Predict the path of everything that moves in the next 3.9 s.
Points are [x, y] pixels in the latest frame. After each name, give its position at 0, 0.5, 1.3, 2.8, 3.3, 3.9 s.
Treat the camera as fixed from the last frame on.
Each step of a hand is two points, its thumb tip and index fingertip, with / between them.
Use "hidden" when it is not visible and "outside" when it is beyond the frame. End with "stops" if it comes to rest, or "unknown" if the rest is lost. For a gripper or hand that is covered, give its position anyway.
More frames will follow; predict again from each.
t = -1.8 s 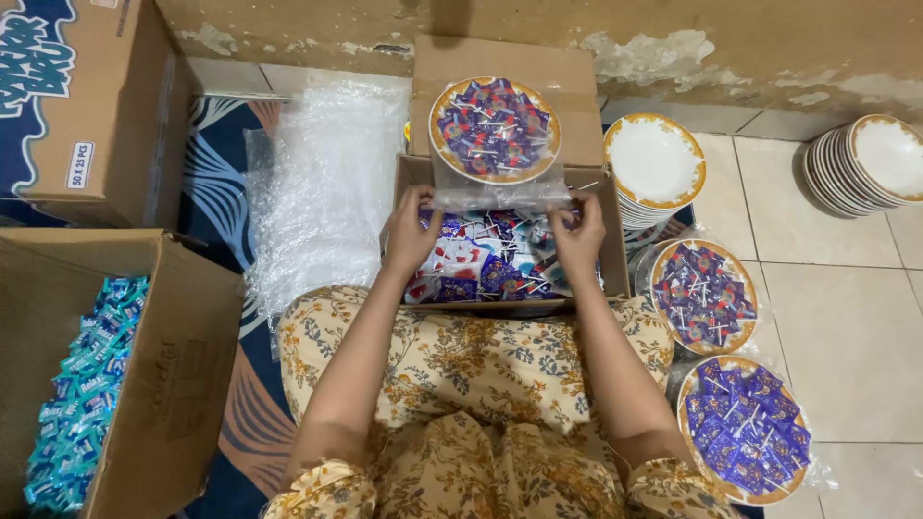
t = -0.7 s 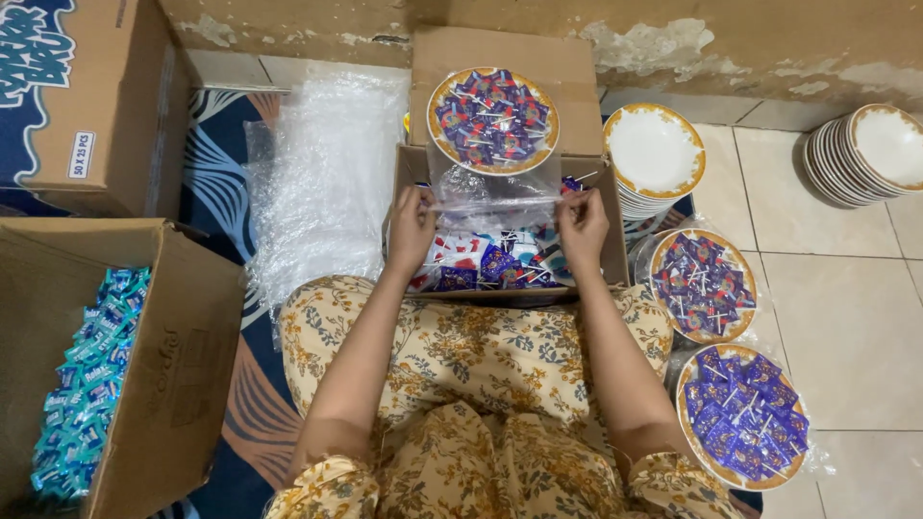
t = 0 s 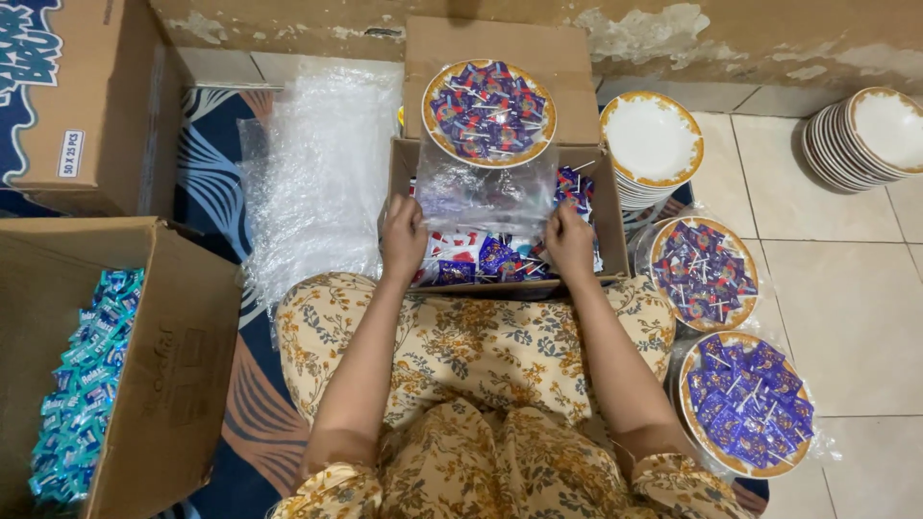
left hand: [422, 223]/[416, 223] [448, 238]/[451, 220] [420, 224]/[423, 222] [426, 225]/[432, 211] [433, 229]/[432, 230] [446, 107]/[442, 124]
right hand: [551, 223]/[554, 224] [529, 232]/[536, 202] [527, 231]/[533, 225] [568, 234]/[576, 229] [523, 265]/[520, 257] [524, 237]/[532, 217]

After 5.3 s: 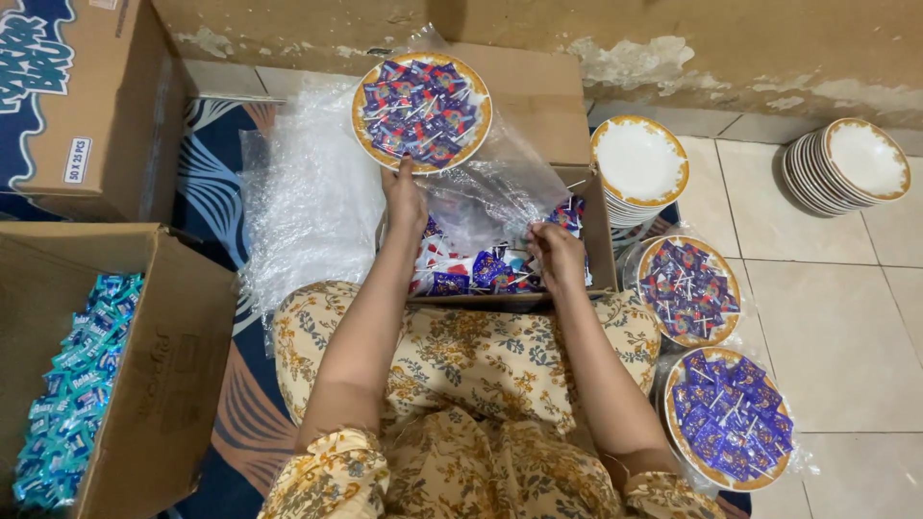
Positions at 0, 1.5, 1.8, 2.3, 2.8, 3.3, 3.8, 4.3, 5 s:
gold-rimmed plate of lollipops in clear bag: [421, 112] [496, 169] [526, 165] [573, 203] [723, 298] [740, 395] [730, 394] stops
white gold-rimmed plate: [639, 161] [639, 161] [639, 161] [639, 161] [639, 161] [639, 161] [639, 161] [639, 161] [639, 132]
left hand: [407, 153]/[387, 145] [441, 183]/[443, 163] [464, 231]/[462, 173] [505, 170]/[517, 160] [693, 248]/[703, 233] [758, 336]/[747, 318] [749, 304]/[735, 293] [642, 161]/[623, 154] [620, 116]/[610, 131]
right hand: [536, 228]/[536, 226] [569, 130]/[546, 149] [589, 163]/[579, 163] [654, 195]/[641, 195] [816, 339]/[800, 326] [802, 452]/[829, 451] [832, 448]/[870, 445] [765, 251]/[771, 239] [655, 172]/[676, 169]

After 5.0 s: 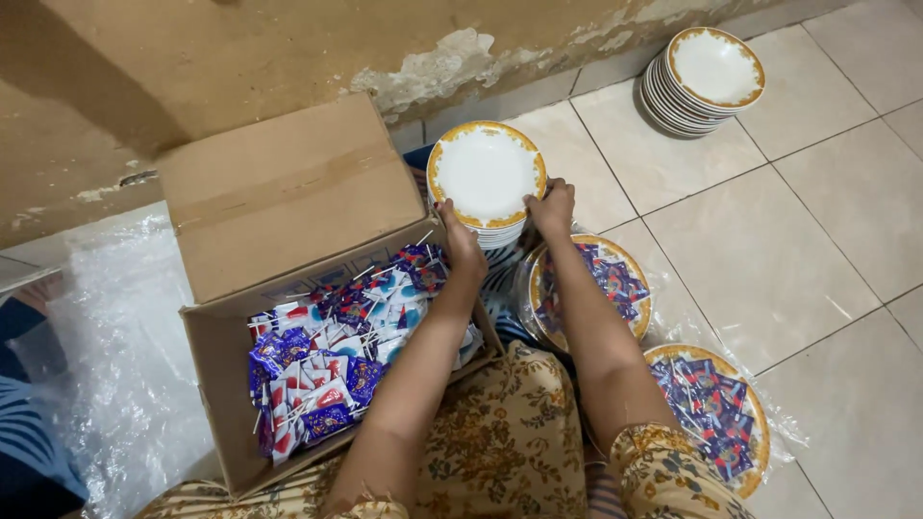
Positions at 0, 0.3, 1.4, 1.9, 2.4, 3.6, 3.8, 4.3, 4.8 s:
white gold-rimmed plate: [486, 174] [493, 176] [234, 260] [228, 265] [228, 265] [228, 265] [225, 273] [346, 372] [310, 437]
clear plastic bag: hidden hidden [104, 392] [104, 392] [83, 385] [186, 288] [177, 280] [194, 272] [217, 286]
left hand: [442, 194]/[447, 198] [458, 183]/[451, 179] [187, 320]/[181, 299] [202, 388]/[189, 374] [121, 396]/[93, 378] [199, 351]/[199, 346] [201, 343]/[201, 340] [203, 328]/[212, 327] [234, 378]/[242, 362]
right hand: [527, 197]/[548, 184] [534, 203]/[543, 202] [314, 264]/[340, 245] [313, 330]/[313, 326] [310, 336]/[308, 332] [353, 245]/[352, 251] [296, 275]/[324, 261] [419, 319]/[416, 289] [372, 365]/[354, 304]

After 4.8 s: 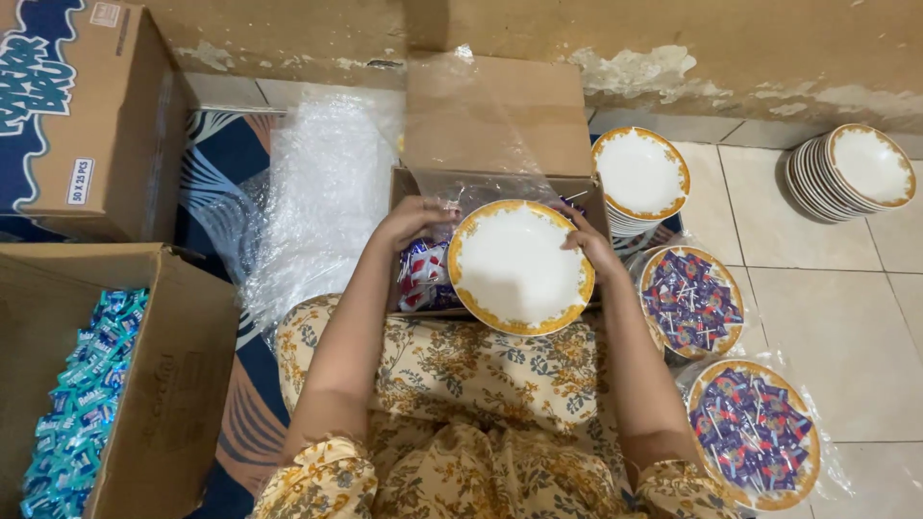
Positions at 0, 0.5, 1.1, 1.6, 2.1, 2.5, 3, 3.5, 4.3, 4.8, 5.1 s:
white gold-rimmed plate: [521, 267] [516, 230] [509, 183] [506, 154] [497, 133] [501, 123] [498, 108] [504, 115] stops
clear plastic bag: [473, 144] [476, 138] [502, 133] [502, 131] [497, 130] [500, 136] [497, 138] [498, 150] [501, 140] stops
left hand: [458, 214]/[456, 210] [472, 233]/[467, 226] [457, 185]/[455, 189] [457, 198]/[454, 190] [451, 205]/[452, 197] [449, 218]/[449, 209] [449, 222]/[450, 214] [457, 211]/[452, 200] [450, 185]/[459, 190] [462, 173]/[462, 173] [451, 190]/[444, 169]
right hand: [563, 247]/[554, 203] [564, 235]/[565, 204] [540, 227]/[542, 227] [520, 202]/[526, 199] [523, 178]/[545, 160] [519, 166]/[525, 167] [511, 164]/[515, 166] [539, 235]/[583, 228] [551, 201]/[556, 208] [568, 174]/[571, 184] [567, 189]/[581, 176]

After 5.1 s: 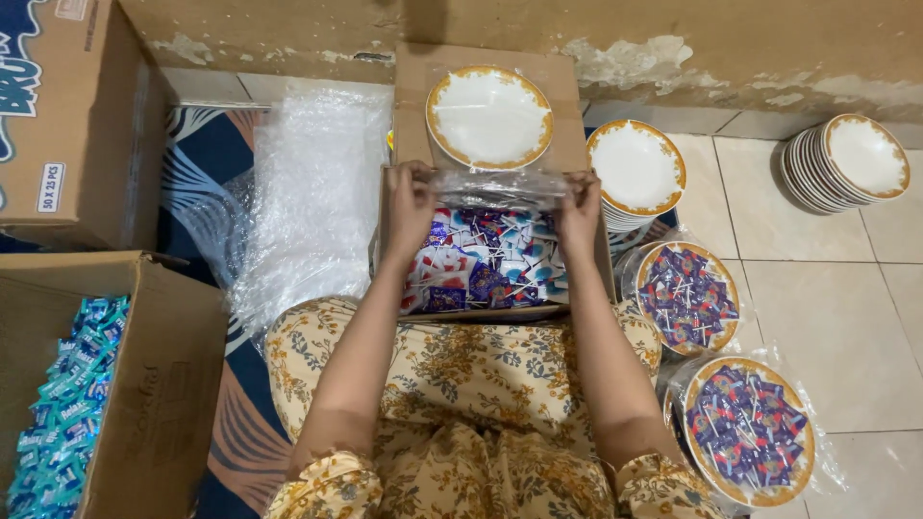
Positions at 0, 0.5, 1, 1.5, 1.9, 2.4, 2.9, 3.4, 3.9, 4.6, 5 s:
white gold-rimmed plate: [489, 118] [489, 118] [489, 118] [494, 124] [492, 121] [493, 126] [494, 139] [494, 137] [493, 135] [491, 154] [491, 152]
clear plastic bag: [490, 137] [491, 137] [493, 142] [492, 140] [492, 136] [493, 142] [493, 144] [494, 142] [493, 145] [491, 159] [492, 152]
left hand: [437, 191]/[429, 170] [426, 188]/[423, 180] [437, 206]/[441, 195] [430, 160]/[435, 166] [454, 190]/[446, 159] [436, 213]/[442, 195] [432, 168]/[437, 174] [473, 197]/[448, 181] [440, 206]/[441, 183] [428, 172]/[434, 179] [435, 153]/[434, 161]
right hand: [556, 189]/[571, 175] [560, 195]/[571, 196] [557, 181]/[558, 187] [546, 181]/[550, 186] [546, 176]/[558, 165] [561, 188]/[559, 189] [538, 176]/[550, 192] [528, 190]/[548, 179] [563, 178]/[560, 177] [551, 172]/[548, 181] [561, 165]/[559, 167]

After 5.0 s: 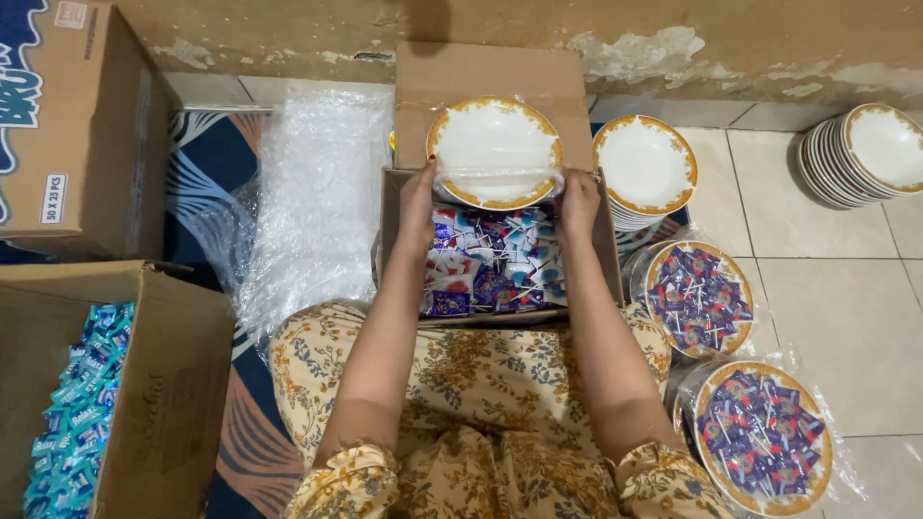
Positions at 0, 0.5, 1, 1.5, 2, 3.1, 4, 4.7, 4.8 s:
purple-wrapped lollipop: hidden hidden hidden hidden hidden hidden [510, 178] [499, 159] [499, 159]
left hand: [435, 156]/[436, 163] [465, 191]/[467, 160] [425, 223]/[435, 204] [436, 247]/[446, 233] [449, 261]/[455, 248] [443, 257]/[441, 247] [439, 255]/[438, 243] [479, 251]/[483, 243] [474, 248]/[475, 248]
right hand: [566, 166]/[564, 168] [520, 192]/[532, 158] [523, 225]/[521, 209] [547, 243]/[538, 239] [539, 248]/[556, 218] [522, 271]/[525, 229] [530, 197]/[521, 182] [540, 261]/[543, 233] [546, 252]/[545, 233]

